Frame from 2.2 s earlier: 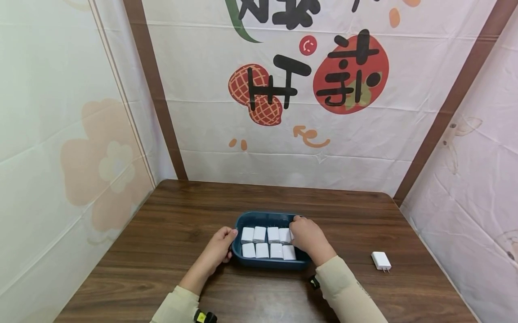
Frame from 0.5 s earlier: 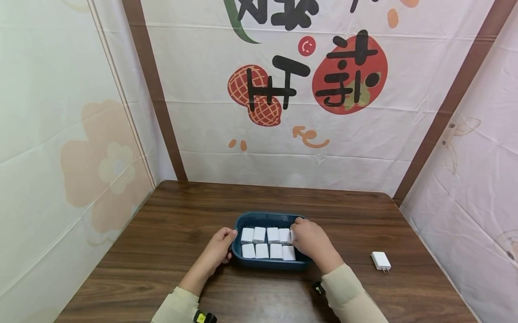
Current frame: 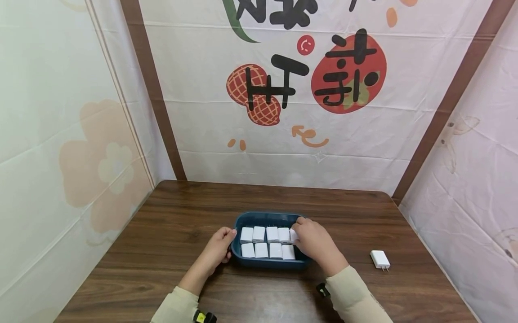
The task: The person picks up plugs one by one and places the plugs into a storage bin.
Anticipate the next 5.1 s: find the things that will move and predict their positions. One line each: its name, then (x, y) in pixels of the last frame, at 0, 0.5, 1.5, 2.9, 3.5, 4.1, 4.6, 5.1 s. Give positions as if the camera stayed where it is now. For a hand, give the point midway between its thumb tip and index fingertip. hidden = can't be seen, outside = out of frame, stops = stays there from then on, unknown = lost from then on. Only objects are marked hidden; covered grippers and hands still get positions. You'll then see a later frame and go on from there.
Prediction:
right hand: (284, 236) (288, 235) (312, 239) (347, 251) (358, 252) (362, 256) (362, 257) (357, 252)

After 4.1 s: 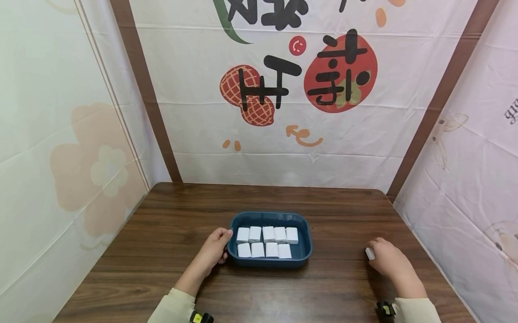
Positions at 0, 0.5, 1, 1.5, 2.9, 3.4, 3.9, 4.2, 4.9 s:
white charger plug: (370, 254) (370, 252) (367, 250) (361, 246) (336, 234) (326, 231) (317, 230) (310, 229) (301, 234)
right hand: (358, 253) (357, 254) (352, 250) (346, 246) (320, 234) (310, 232) (301, 231) (295, 231) (287, 237)

